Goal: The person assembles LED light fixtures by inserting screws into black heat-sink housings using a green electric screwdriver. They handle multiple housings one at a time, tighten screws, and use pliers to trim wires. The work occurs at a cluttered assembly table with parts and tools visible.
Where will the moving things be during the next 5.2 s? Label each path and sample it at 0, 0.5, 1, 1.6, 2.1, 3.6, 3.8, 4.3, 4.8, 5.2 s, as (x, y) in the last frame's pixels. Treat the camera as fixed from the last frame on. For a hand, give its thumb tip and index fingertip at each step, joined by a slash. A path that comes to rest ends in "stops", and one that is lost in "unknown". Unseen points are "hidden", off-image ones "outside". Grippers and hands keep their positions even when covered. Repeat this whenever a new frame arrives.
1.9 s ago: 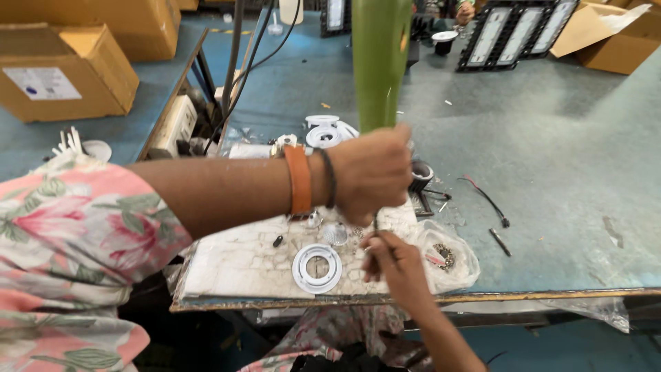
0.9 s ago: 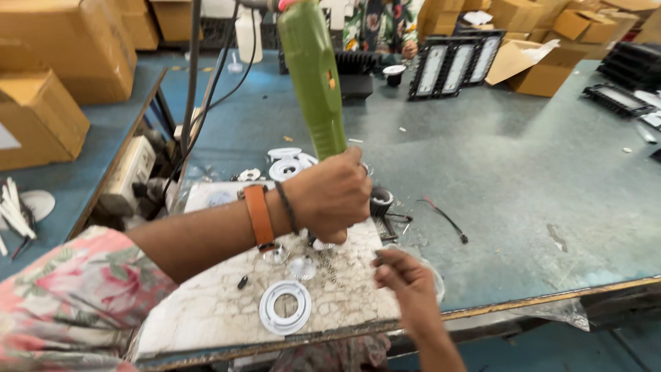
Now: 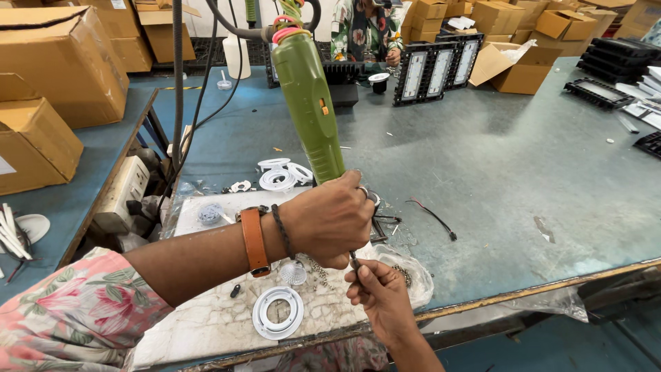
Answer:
green electric screwdriver: (312, 119) (309, 117) (308, 113) (364, 120) (390, 141) (393, 174) (390, 173) (437, 165) (410, 172) (405, 181)
black finned LED housing: (296, 238) (296, 238) (296, 238) (296, 238) (320, 227) (332, 223) (334, 227) (356, 213) (356, 226) (353, 228)
metal screwdriver bit: (356, 269) (354, 267) (358, 257) (348, 247) (339, 238) (329, 211) (337, 214) (355, 222) hidden hidden
left hand: (337, 240)/(328, 223) (335, 241)/(327, 222) (338, 245)/(335, 222) (356, 279)/(357, 264) (319, 240)/(345, 217) (349, 230)/(358, 221) (352, 219)/(348, 224) (378, 209)/(379, 205) (376, 224)/(377, 219) (376, 224)/(376, 219)
right hand: (365, 269)/(355, 265) (364, 272)/(354, 267) (364, 255)/(355, 245) (368, 81)/(350, 69) (396, 144)/(382, 122) (407, 182)/(385, 154) (399, 183)/(379, 156) (455, 178)/(423, 152) (421, 183)/(401, 155) (417, 191)/(397, 163)

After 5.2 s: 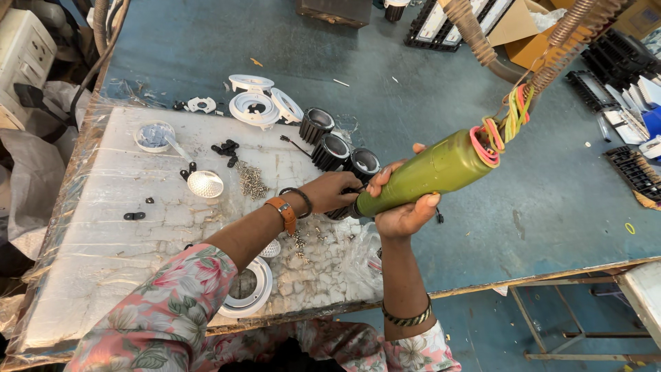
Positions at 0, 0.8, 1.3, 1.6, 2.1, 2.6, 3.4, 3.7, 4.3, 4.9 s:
green electric screwdriver: (426, 176) (425, 171) (413, 177) (415, 175) (412, 162) (479, 156) (473, 159) (484, 151) (466, 158) (477, 229)
black finned LED housing: (340, 208) (340, 207) (339, 203) (340, 205) (345, 203) (338, 192) (355, 187) (347, 180) (349, 179) (188, 334)
metal screwdriver bit: hidden hidden hidden hidden hidden (405, 245) (397, 233) (417, 224) (408, 227) (344, 306)
left hand: (359, 199)/(360, 191) (360, 197)/(360, 192) (359, 192)/(360, 189) (359, 192)/(360, 188) (368, 187)/(370, 182) (334, 218)/(347, 205) (348, 211)/(360, 195) (340, 198)/(354, 184) (345, 201)/(355, 188) (216, 347)/(204, 302)
right hand: (442, 196)/(417, 145) (432, 194)/(425, 144) (420, 201)/(412, 148) (423, 198)/(416, 149) (428, 178)/(416, 135) (501, 170)/(477, 130) (484, 171)/(466, 133) (496, 154)/(477, 135) (482, 162)/(463, 134) (550, 254)/(461, 200)

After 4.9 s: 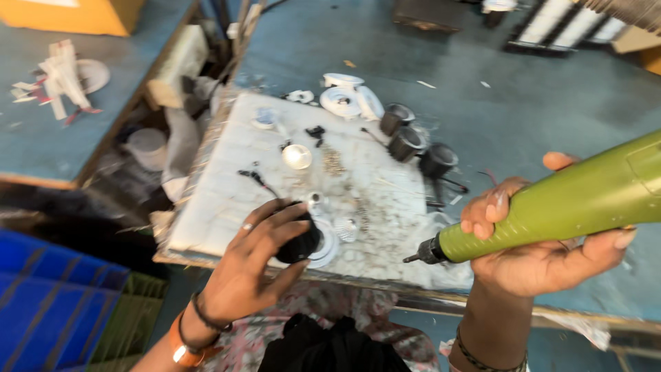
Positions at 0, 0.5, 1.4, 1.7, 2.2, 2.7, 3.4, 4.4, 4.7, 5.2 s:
green electric screwdriver: (558, 207) (392, 186) (339, 185) (323, 176) (308, 164) (303, 159) (313, 165) (443, 79) (419, 52) (334, 143)
black finned LED housing: (294, 236) (234, 252) (225, 253) (223, 255) (227, 254) (241, 250) (243, 250) (233, 236) (236, 224) (211, 233)
metal screwdriver bit: (411, 258) (265, 262) hidden hidden hidden hidden hidden (354, 211) (321, 181) (249, 250)
left hand: (302, 267)/(303, 224) (271, 281)/(276, 246) (264, 277)/(282, 260) (266, 275)/(284, 263) (269, 275)/(288, 264) (272, 272)/(287, 257) (276, 272)/(285, 256) (269, 255)/(271, 228) (248, 250)/(269, 240) (245, 280)/(259, 266)
right hand: (641, 239)/(544, 176) (443, 213)/(367, 166) (361, 212)/(311, 172) (346, 198)/(300, 164) (325, 175)/(289, 151) (320, 169)/(288, 139) (333, 174)/(298, 141) (470, 98)/(413, 111) (394, 98)/(399, 45) (365, 170)/(318, 129)

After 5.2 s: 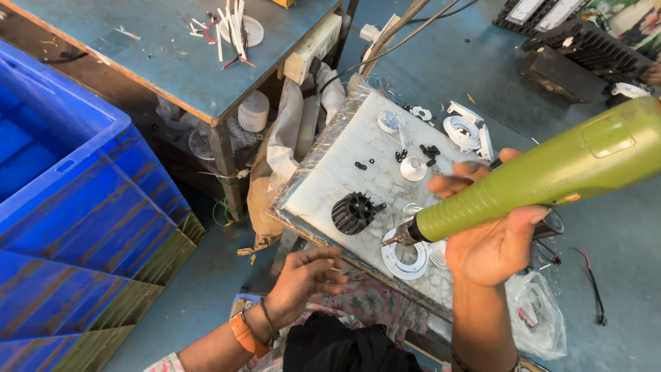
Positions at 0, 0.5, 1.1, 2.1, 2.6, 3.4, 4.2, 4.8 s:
green electric screwdriver: (527, 181) (489, 216) (461, 219) (472, 201) (468, 202) (474, 204) (471, 194) (612, 92)
metal screwdriver bit: (388, 242) hidden hidden hidden hidden hidden hidden (463, 185)
left hand: (329, 263)/(340, 255) (339, 251)/(350, 242) (349, 258)/(351, 240) (355, 246)/(365, 235) (359, 252)/(359, 241) (354, 234)/(362, 246) (349, 243)/(360, 250) (341, 231)/(355, 240)
right hand: (562, 217)/(505, 163) (500, 253)/(449, 195) (473, 255)/(435, 192) (482, 232)/(450, 177) (478, 232)/(445, 179) (490, 236)/(452, 180) (481, 226)/(442, 174) (512, 154)/(556, 123)

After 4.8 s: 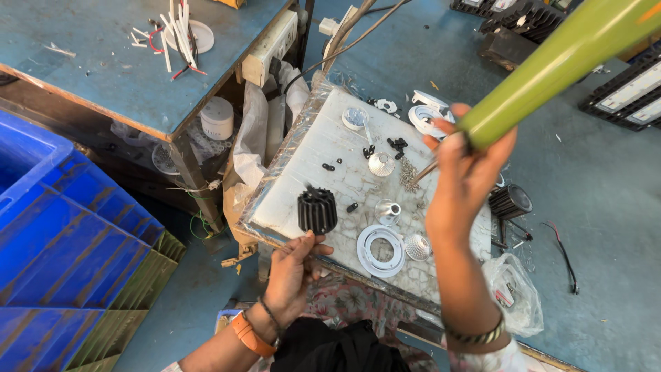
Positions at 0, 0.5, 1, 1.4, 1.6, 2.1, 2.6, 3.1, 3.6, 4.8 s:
green electric screwdriver: (547, 70) (519, 19) (519, 19) (519, 19) (519, 19) (519, 19) (519, 19) (519, 19) (519, 19) hidden
black finned LED housing: (317, 211) (294, 196) (311, 189) (313, 196) (311, 196) (311, 193) (318, 183) (328, 184) (343, 176) (317, 266)
metal screwdriver bit: (423, 173) (487, 67) (487, 67) (487, 67) (487, 67) (487, 67) (487, 67) (487, 67) (487, 67) hidden
left hand: (307, 234)/(323, 241) (298, 218)/(268, 184) (319, 231)/(315, 177) (311, 246)/(323, 194) (311, 247)/(323, 195) (313, 247)/(323, 192) (322, 243)/(317, 192) (322, 247)/(323, 195) (326, 235)/(310, 182) (303, 320)/(328, 263)
right hand: (458, 143)/(499, 105) (303, 219)/(298, 187) (325, 196)/(324, 188) (335, 209)/(331, 205) (334, 211)/(332, 206) (333, 212)/(332, 212) (340, 209)/(338, 213) (338, 212)/(338, 216) (373, 215)/(359, 205) (347, 283)/(352, 255)

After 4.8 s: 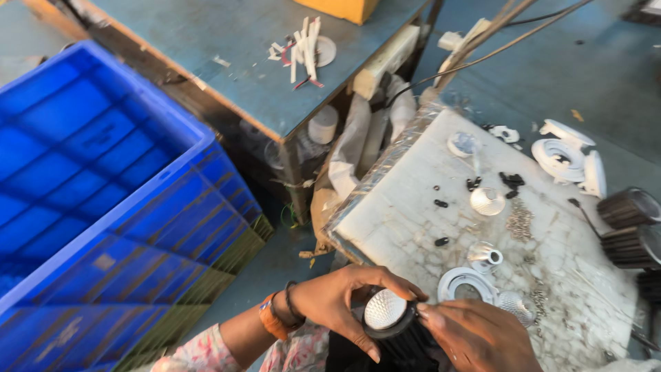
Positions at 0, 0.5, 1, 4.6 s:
black finned LED housing: (393, 320) (388, 360) outside hidden
left hand: (371, 356)/(406, 301) (361, 368)/(394, 333) outside (476, 244)/(471, 261)
right hand: (425, 326)/(435, 300) outside outside (580, 334)/(605, 322)

